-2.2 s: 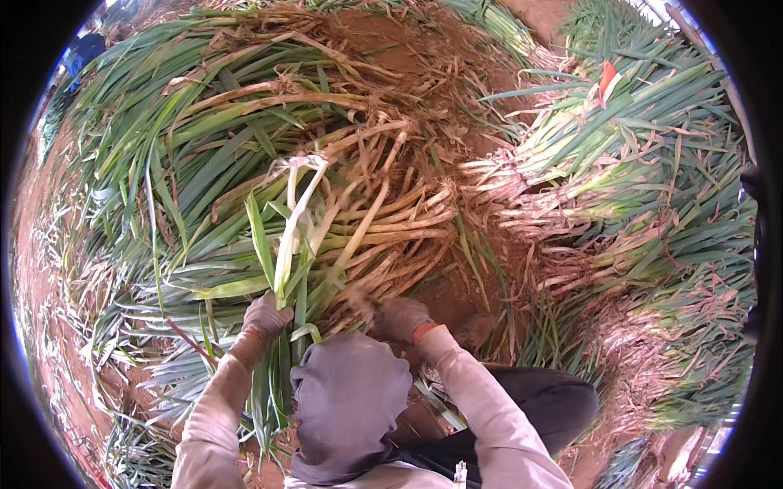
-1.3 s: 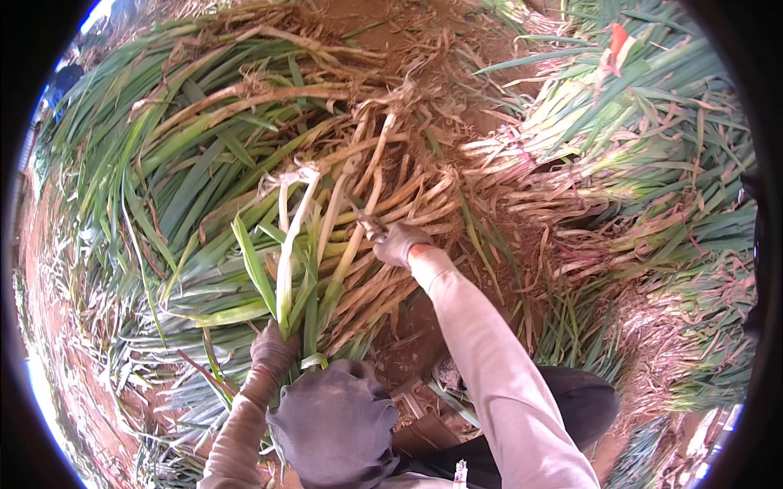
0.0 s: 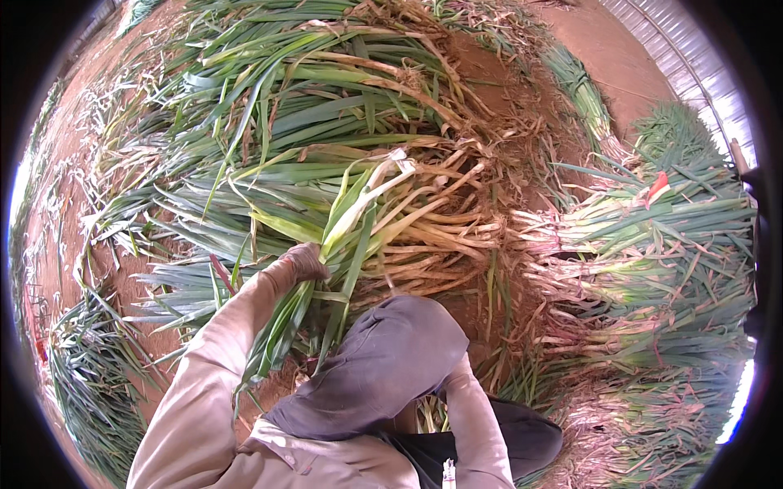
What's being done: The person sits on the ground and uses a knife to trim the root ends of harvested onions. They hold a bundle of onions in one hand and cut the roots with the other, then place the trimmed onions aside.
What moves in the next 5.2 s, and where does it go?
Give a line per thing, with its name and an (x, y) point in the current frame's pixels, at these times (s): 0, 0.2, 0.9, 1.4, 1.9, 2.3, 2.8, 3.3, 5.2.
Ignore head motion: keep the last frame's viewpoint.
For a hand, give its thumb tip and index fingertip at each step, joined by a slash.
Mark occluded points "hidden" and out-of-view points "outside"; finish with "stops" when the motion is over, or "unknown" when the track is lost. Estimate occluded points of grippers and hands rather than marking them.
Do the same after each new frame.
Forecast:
knife: (376, 286) (368, 296) (391, 287) (381, 270) (379, 239) (384, 250) (392, 268) (405, 267) (409, 300)
bunch of green onions: (325, 251) (322, 254) (311, 264) (287, 279) (302, 274) (302, 262) (224, 266) (44, 247) hidden
left hand: (327, 275)/(320, 261) (321, 274)/(320, 264) (307, 290)/(310, 280) (279, 319)/(277, 304) (303, 315)/(276, 269) (305, 309)/(277, 268) (227, 301)/(210, 271) (36, 250)/(40, 228) (155, 239)/(156, 226)
right hand: (414, 353)/(419, 341) (410, 352)/(414, 340) (403, 308)/(414, 310) (386, 291)/(401, 301) (385, 260)/(398, 268) (387, 274)/(397, 281) (407, 306)/(413, 300) (423, 319)/(428, 313) (410, 329)/(420, 325)

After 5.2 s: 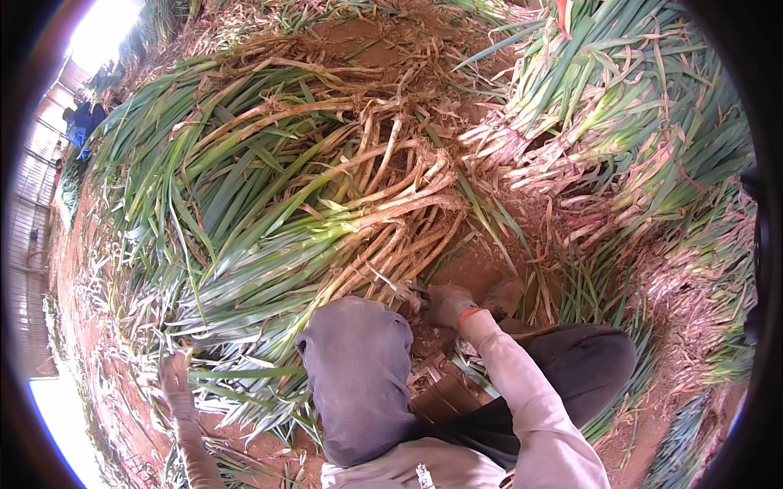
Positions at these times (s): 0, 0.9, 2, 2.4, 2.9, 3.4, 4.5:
knife: (399, 289) (421, 313) (428, 304) (377, 283) (359, 253) (343, 240) (368, 289)
bunch of green onions: hidden hidden (323, 257) (330, 294) (329, 313) (321, 329) (313, 284)
left hand: (176, 369)/(172, 359) (333, 294)/(316, 254) (339, 280)/(323, 269) (338, 310)/(344, 315) (338, 339)/(346, 345) (330, 358)/(337, 353) (321, 295)/(306, 285)
right hand: (415, 314)/(426, 303) (442, 337)/(452, 324) (442, 333)/(455, 314) (409, 315)/(411, 302) (364, 273)/(391, 276) (352, 254)/(372, 255) (393, 303)/(404, 296)

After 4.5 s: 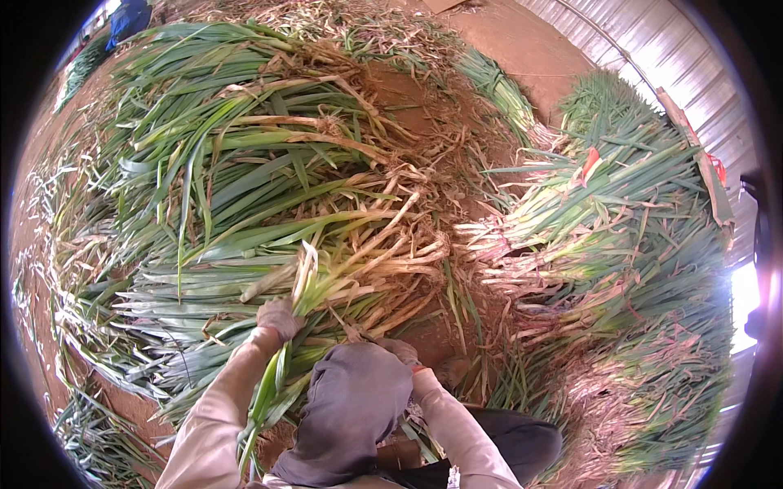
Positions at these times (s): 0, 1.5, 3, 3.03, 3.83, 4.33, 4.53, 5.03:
knife: (350, 331) (354, 331) (373, 317) (369, 319) (359, 341) (365, 327) (366, 326) (355, 320)
bunch of green onions: (297, 308) (272, 329) (289, 354) (290, 357) (291, 373) (280, 371) (237, 385) hidden
left hand: (303, 321)/(288, 306) (269, 347)/(261, 332) (293, 372)/(285, 363) (292, 375)/(285, 366) (297, 394)/(286, 387) (291, 399)/(280, 388) (251, 413)/(243, 393) unknown
right hand: (370, 351)/(378, 348) (363, 352)/(379, 357) (371, 338)/(385, 348) (373, 334)/(387, 346) (371, 363)/(377, 358) (374, 357)/(380, 350) (378, 360)/(383, 353) (392, 364)/(394, 356)

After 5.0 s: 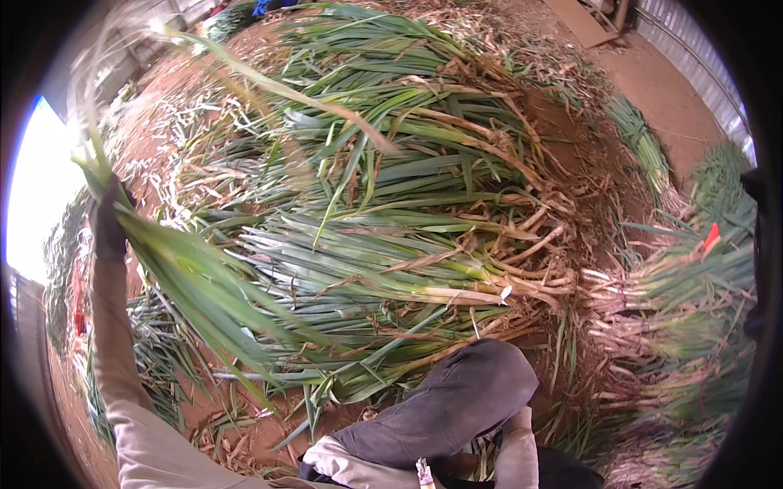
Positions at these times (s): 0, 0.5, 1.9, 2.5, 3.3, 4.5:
knife: (475, 325) (481, 340) (486, 365) (503, 366) (482, 345) (478, 322)
bunch of green onions: hidden hidden (406, 265) (461, 282) (454, 284) (431, 296)
left hand: (111, 179)/(123, 184) (375, 272)/(369, 229) (382, 285)/(382, 254) (453, 291)/(452, 277) (446, 300)/(443, 294) (419, 313)/(417, 307)
right hand: (491, 378)/(494, 372) (489, 384)/(498, 376) (487, 392)/(495, 388) (501, 395)/(513, 390) (482, 372)/(493, 368) (480, 341)/(485, 352)

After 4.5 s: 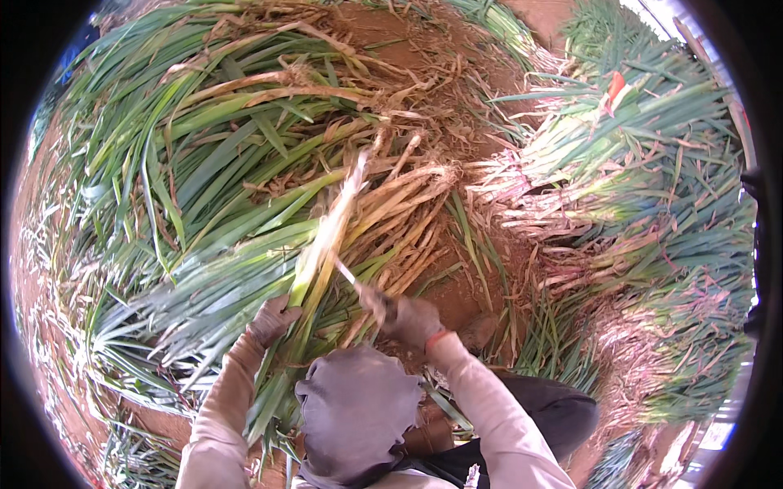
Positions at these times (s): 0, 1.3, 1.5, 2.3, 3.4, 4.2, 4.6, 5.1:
knife: (365, 291) (384, 244) (382, 253) (387, 271) (356, 267) (316, 261) (339, 290) (398, 284)
bunch of green onions: (303, 287) (310, 301) (309, 295) (299, 288) (290, 309) (283, 333) (281, 332) (294, 247)
left hand: (300, 313)/(296, 306) (308, 327)/(290, 298) (309, 324)/(295, 300) (300, 303)/(302, 298) (285, 320)/(293, 316) (278, 352)/(292, 350) (280, 354)/(296, 345) (304, 264)/(288, 252)
right hand: (375, 312)/(391, 314) (391, 264)/(402, 276) (389, 273)/(403, 285) (392, 292)/(402, 297) (366, 288)/(381, 295) (327, 276)/(348, 282) (351, 312)/(368, 314) (408, 302)/(418, 297)

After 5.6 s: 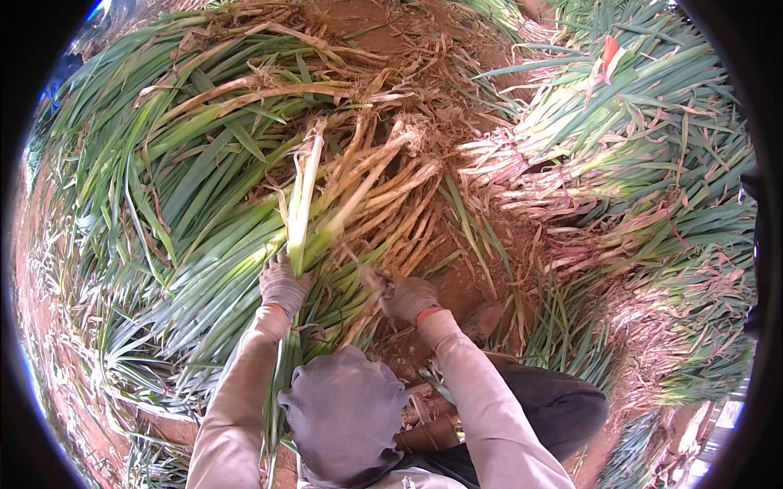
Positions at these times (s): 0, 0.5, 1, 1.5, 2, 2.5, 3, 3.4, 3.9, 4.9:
knife: (369, 275) (357, 313) (371, 303) (387, 295) (394, 268) (405, 274) (406, 284) (399, 278) (396, 262) (371, 273)
bunch of green onions: (295, 260) (282, 273) (269, 347) (276, 353) (275, 350) (311, 331) (300, 319) (291, 320) (294, 339) (53, 382)
left hand: (304, 278)/(281, 256) (292, 293)/(272, 274) (277, 367)/(258, 355) (285, 367)/(263, 356) (280, 365)/(267, 356) (310, 354)/(294, 343) (311, 335)/(300, 325) (305, 332)/(298, 327) (312, 356)/(300, 351) unknown
right hand: (377, 288)/(391, 285) (379, 338)/(391, 323) (379, 322)/(391, 317) (397, 308)/(416, 306) (399, 285)/(414, 295) (413, 291)/(430, 300) (413, 312)/(426, 302) (411, 301)/(426, 299) (399, 286)/(410, 287) (441, 336)/(449, 326)

